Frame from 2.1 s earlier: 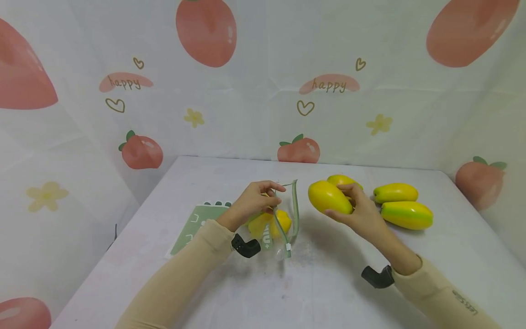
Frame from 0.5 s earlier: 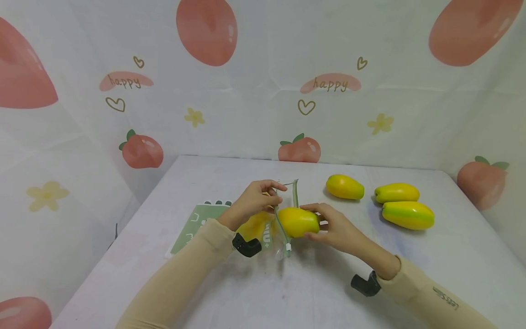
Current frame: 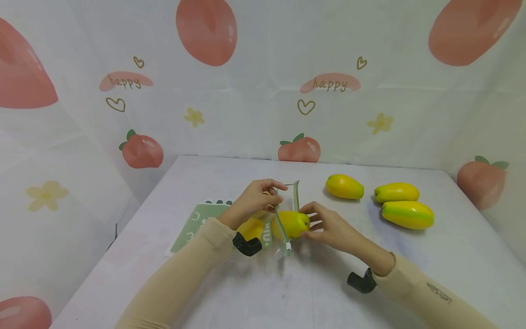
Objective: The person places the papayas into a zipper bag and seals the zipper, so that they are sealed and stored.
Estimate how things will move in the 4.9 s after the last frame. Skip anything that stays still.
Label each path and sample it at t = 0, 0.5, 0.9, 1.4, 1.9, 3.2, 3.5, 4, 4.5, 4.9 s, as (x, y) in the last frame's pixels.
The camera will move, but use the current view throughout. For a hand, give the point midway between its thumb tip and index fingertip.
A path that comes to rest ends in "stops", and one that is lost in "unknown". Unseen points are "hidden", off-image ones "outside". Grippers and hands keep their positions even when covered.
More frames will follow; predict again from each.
yellow papaya: (251, 229) (249, 231) (248, 233) (246, 238) stops
yellow papaya: (289, 225) (285, 225) (280, 225) (272, 223) (268, 224) stops
right hand: (299, 225) (297, 224) (295, 224) (291, 227) (288, 230) (329, 193) (344, 184) (348, 180) stops

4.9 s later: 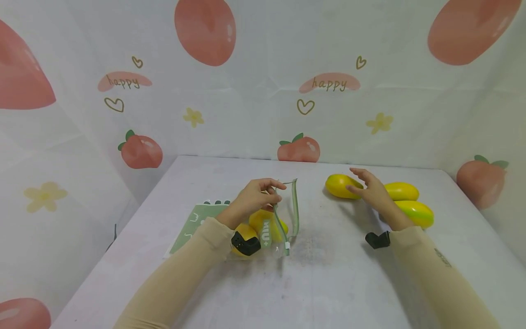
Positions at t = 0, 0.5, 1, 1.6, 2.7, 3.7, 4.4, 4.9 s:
yellow papaya: (267, 225) (267, 225) (267, 225) (267, 225) (267, 225) (267, 225) (260, 224) (254, 221)
yellow papaya: (344, 186) (345, 186) (342, 184) (335, 180) (327, 181) (305, 224) (297, 225) (292, 224)
right hand: (347, 177) (343, 181) (341, 183) (335, 179) (328, 180) (303, 222) (296, 225) (297, 226)

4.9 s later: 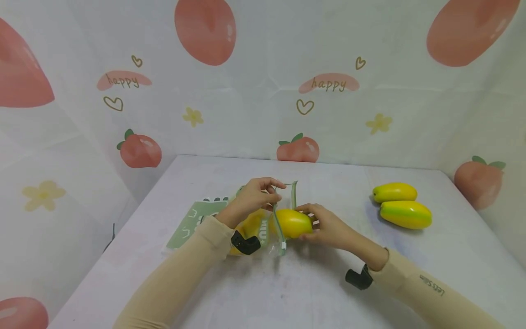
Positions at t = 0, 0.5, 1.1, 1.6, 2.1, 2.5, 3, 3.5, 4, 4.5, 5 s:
yellow papaya: (253, 220) (249, 218) (245, 213) (242, 211) (240, 209) stops
yellow papaya: (291, 224) (287, 224) (279, 225) (274, 226) (267, 227) (262, 226) (264, 222) stops
right hand: (296, 225) (297, 224) (293, 221) (290, 223) (285, 226) (283, 229) (285, 226) (302, 209) (341, 192) (384, 185) (402, 193)

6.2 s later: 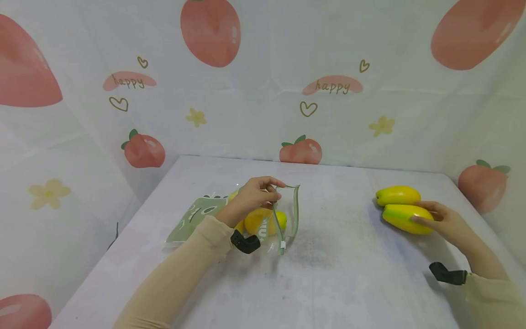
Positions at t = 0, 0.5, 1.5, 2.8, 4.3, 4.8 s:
yellow papaya with green stripe: (408, 218) (408, 222) (377, 204) (305, 221) (285, 226) (274, 228)
right hand: (416, 211) (413, 218) (378, 202) (305, 222) (296, 224) (292, 226)

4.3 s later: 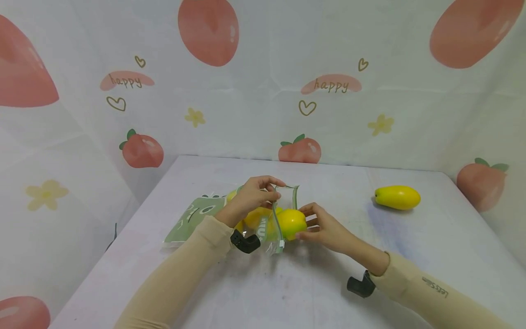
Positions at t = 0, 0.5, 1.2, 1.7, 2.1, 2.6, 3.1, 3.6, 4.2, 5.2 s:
yellow papaya with green stripe: (284, 226) (274, 227) (264, 229) stops
yellow papaya: (398, 197) (398, 197) (398, 197) (398, 197) (398, 197) (398, 197) (398, 197) (398, 197) (398, 199) (370, 185)
right hand: (296, 224) (291, 226) (287, 230) (300, 218) (329, 191) (379, 172) (397, 173) (400, 179) (400, 192) (372, 178)

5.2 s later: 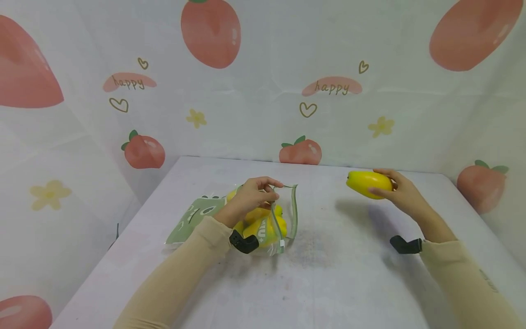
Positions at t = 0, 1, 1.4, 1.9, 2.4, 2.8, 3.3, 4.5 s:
yellow papaya: (370, 185) (321, 196) (309, 209) (300, 213) (296, 214) (294, 212) (290, 208) (279, 199)
right hand: (372, 179) (322, 194) (307, 207) (300, 212) (300, 215) (299, 213) (298, 211) (291, 207)

